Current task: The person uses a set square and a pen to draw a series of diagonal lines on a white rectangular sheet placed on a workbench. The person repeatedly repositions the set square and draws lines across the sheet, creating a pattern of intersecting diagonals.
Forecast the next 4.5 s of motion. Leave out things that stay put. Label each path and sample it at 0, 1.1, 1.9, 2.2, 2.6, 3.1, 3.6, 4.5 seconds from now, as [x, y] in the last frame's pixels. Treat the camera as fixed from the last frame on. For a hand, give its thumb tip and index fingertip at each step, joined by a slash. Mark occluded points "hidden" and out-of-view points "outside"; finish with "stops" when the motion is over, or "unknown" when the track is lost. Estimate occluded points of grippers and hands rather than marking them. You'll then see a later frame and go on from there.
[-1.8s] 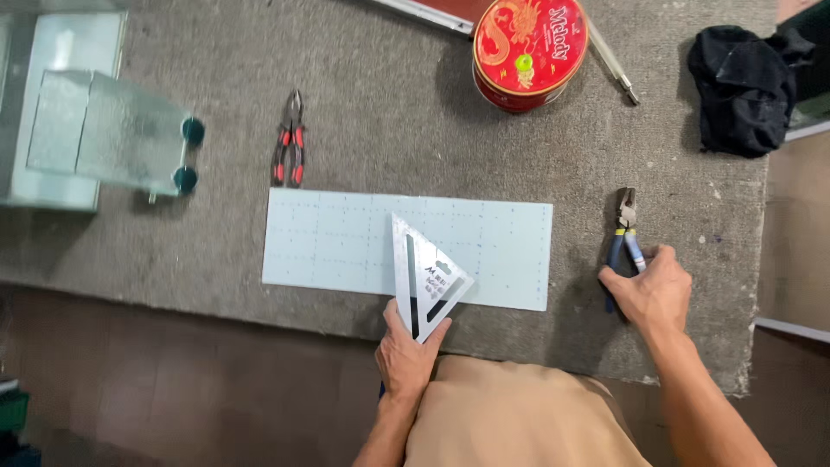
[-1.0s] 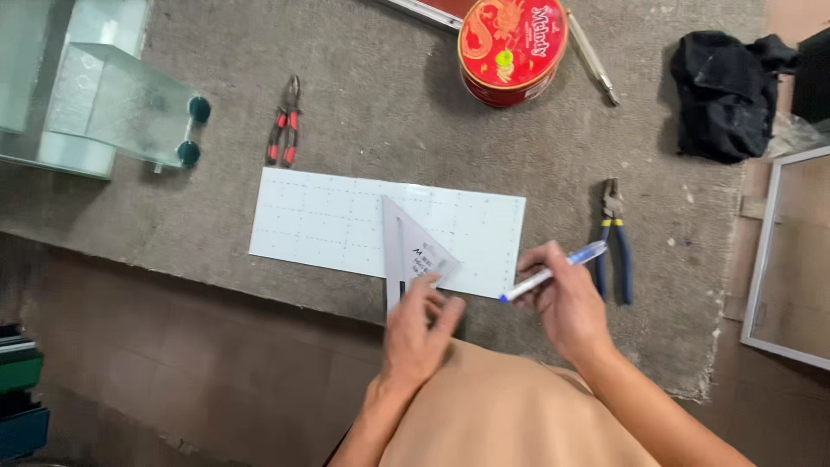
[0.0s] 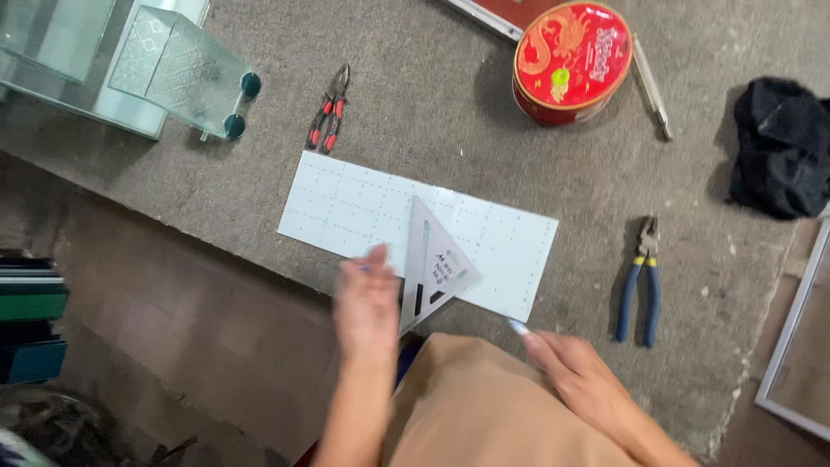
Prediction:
silver triangular set square: [436, 265] [436, 265] [435, 255] [439, 249] [448, 249] stops
white and blue pen: [528, 335] [553, 311] [492, 265] [492, 255] [504, 253] [508, 253] [509, 254] [514, 237]
left hand: [345, 265]/[363, 260] [499, 304]/[503, 309] [452, 306]/[398, 255] [454, 300]/[416, 256] [459, 300]/[428, 257] [468, 293]/[427, 250] [476, 273]/[442, 211] [478, 274]/[438, 209]
right hand: [527, 332]/[553, 370] [543, 311]/[537, 304] [479, 274]/[484, 271] [477, 262]/[485, 254] [489, 261]/[490, 260] [492, 259]/[493, 259] [494, 263]/[495, 258] [514, 247]/[516, 233]

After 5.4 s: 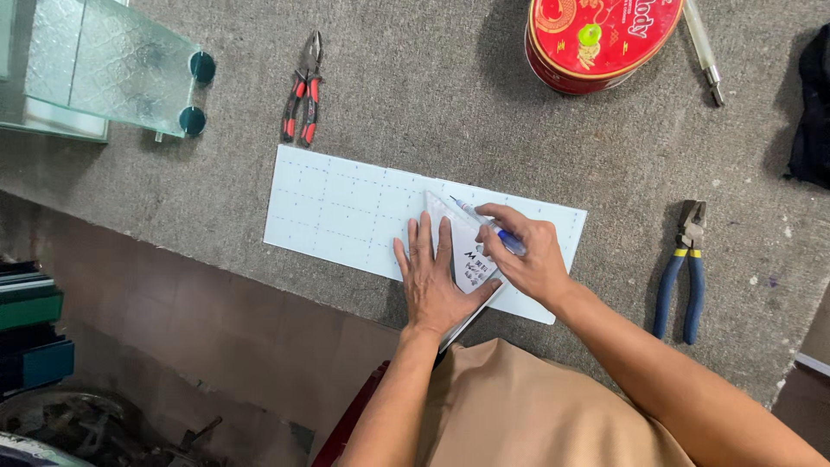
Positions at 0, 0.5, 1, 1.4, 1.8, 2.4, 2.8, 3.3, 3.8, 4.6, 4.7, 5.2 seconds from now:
silver triangular set square: [463, 257] [462, 256] [462, 256] [463, 255] [462, 256] [463, 257] [464, 256] [464, 257] [466, 257] [465, 258] [458, 255] [395, 256]
white and blue pen: [489, 226] [477, 225] [502, 234] [495, 234] [490, 230] [508, 241] [512, 244] [523, 254] [543, 268] [605, 303] [610, 305] [558, 315]
left hand: [498, 287]/[447, 218] [499, 285]/[447, 218] [499, 285]/[446, 218] [498, 285]/[446, 218] [500, 285]/[447, 217] [500, 285]/[446, 217] [500, 283]/[447, 216] [502, 284]/[448, 216] [501, 283]/[448, 216] [482, 316]/[430, 266] [471, 315]/[425, 273] [390, 313]/[360, 272]
right hand: [484, 232]/[475, 215] [473, 227]/[463, 216] [497, 237]/[489, 226] [492, 237]/[484, 226] [487, 232]/[478, 224] [505, 238]/[495, 230] [509, 242]/[500, 235] [519, 250]/[510, 241] [534, 265]/[526, 256] [596, 306]/[595, 279] [603, 309]/[604, 287] [550, 318]/[554, 300]

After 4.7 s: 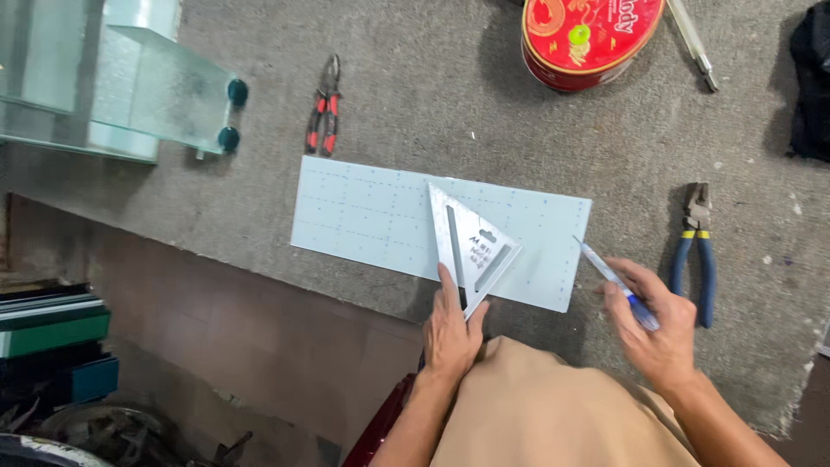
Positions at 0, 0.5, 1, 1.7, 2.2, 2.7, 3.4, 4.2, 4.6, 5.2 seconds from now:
silver triangular set square: [469, 246] [410, 251] [405, 245] stops
white and blue pen: [616, 282] [567, 295] [471, 230] [473, 228] [477, 224] [474, 226] [438, 223] [406, 204] [420, 207] [429, 213]
left hand: [484, 303]/[439, 265] [408, 305]/[378, 267] [395, 283]/[362, 238] [427, 255]/[394, 199] stops
right hand: [609, 286]/[609, 265] [559, 298]/[561, 281] [452, 263]/[456, 251] [458, 252]/[455, 244] [462, 246]/[458, 236] [460, 248]/[456, 240] [431, 224]/[429, 201] [402, 201]/[399, 195] [416, 206]/[413, 199] [424, 210]/[421, 203]

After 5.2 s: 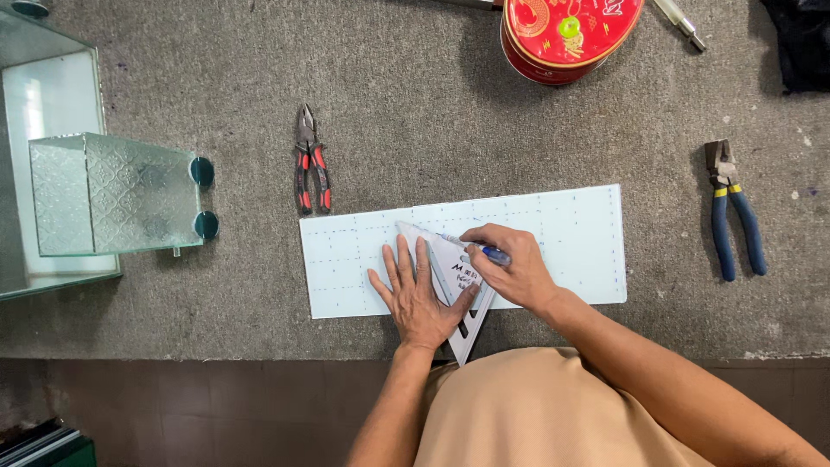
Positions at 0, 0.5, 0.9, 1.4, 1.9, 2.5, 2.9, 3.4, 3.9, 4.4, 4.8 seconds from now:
silver triangular set square: [454, 280] [454, 279] [454, 277] [453, 278] [455, 278] [459, 274] [455, 274] [399, 292] [402, 286] [399, 288] [395, 284]
white and blue pen: [475, 248] [490, 253] [487, 252] [498, 258] [515, 266] [596, 270] [616, 294] [610, 311] [491, 267] [455, 247] [459, 247]
left hand: [476, 289]/[421, 238] [475, 288]/[421, 238] [475, 289]/[420, 238] [477, 289]/[419, 238] [477, 289]/[420, 238] [494, 326]/[426, 278] [487, 319]/[421, 293] [422, 344]/[393, 354] [421, 340]/[391, 349] [426, 339]/[393, 352] [423, 306]/[365, 274]
right hand: [470, 247]/[462, 240] [484, 248]/[475, 243] [482, 251]/[474, 245] [494, 253]/[485, 248] [512, 261]/[502, 256] [594, 271]/[583, 259] [616, 297]/[605, 288] [611, 310]/[600, 297] [472, 300]/[468, 289] [441, 289]/[439, 276] [439, 286]/[440, 273]

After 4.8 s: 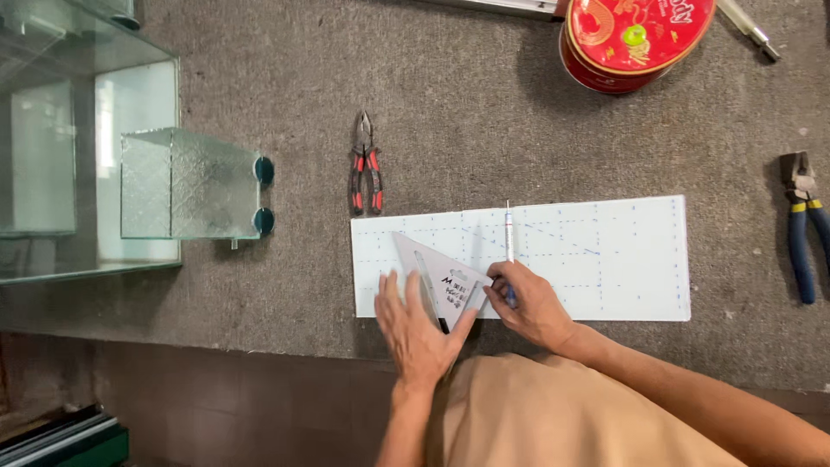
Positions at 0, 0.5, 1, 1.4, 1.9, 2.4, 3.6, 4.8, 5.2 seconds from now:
white and blue pen: [510, 253] [508, 249] [507, 249] [508, 250] [451, 260] [432, 252] [449, 256] [472, 263] [476, 268]
left hand: [472, 309]/[415, 273] [472, 297]/[416, 249] stops
right hand: [487, 291]/[489, 278] [488, 288]/[486, 271] [490, 286]/[486, 271] [496, 284]/[488, 268] [447, 267]/[436, 261] [428, 258]/[421, 248] [446, 259]/[438, 252] [469, 261]/[461, 256] [473, 268]/[466, 263]

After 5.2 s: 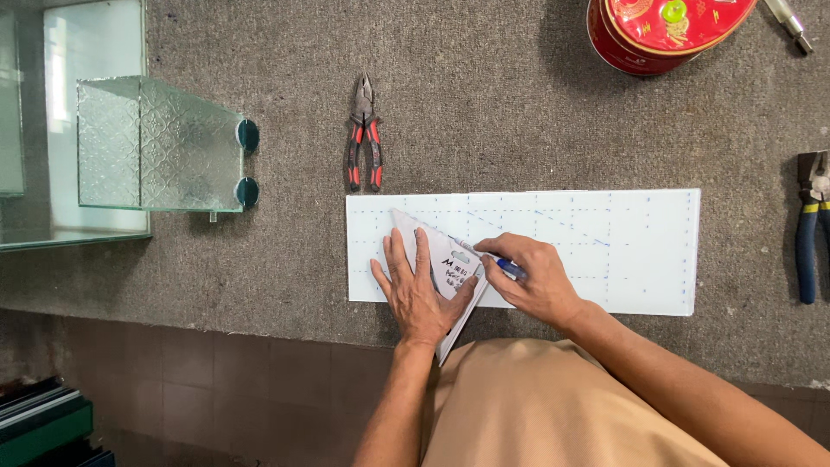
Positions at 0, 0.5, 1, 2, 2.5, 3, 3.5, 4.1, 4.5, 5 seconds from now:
silver triangular set square: [441, 271] [442, 270] [442, 271] [387, 288] [386, 271] [379, 270] stops
white and blue pen: [488, 257] [501, 262] [526, 259] [533, 300] [500, 268] [432, 238] [436, 235] [436, 231] stops
left hand: [476, 280]/[419, 228] [476, 279]/[420, 228] [479, 280]/[419, 230] [402, 316]/[344, 271] [404, 302]/[350, 266] [393, 304]/[344, 264] [391, 307]/[343, 260] [392, 303]/[343, 256] [394, 279]/[335, 236] [424, 284]/[358, 232]
right hand: [484, 257]/[476, 251] [496, 258]/[487, 253] [524, 260]/[512, 249] [533, 305]/[522, 297] [488, 291]/[482, 282] [422, 278]/[422, 271] [427, 277]/[428, 268] [427, 272]/[426, 263] [429, 271]/[425, 260] [429, 270]/[425, 254]

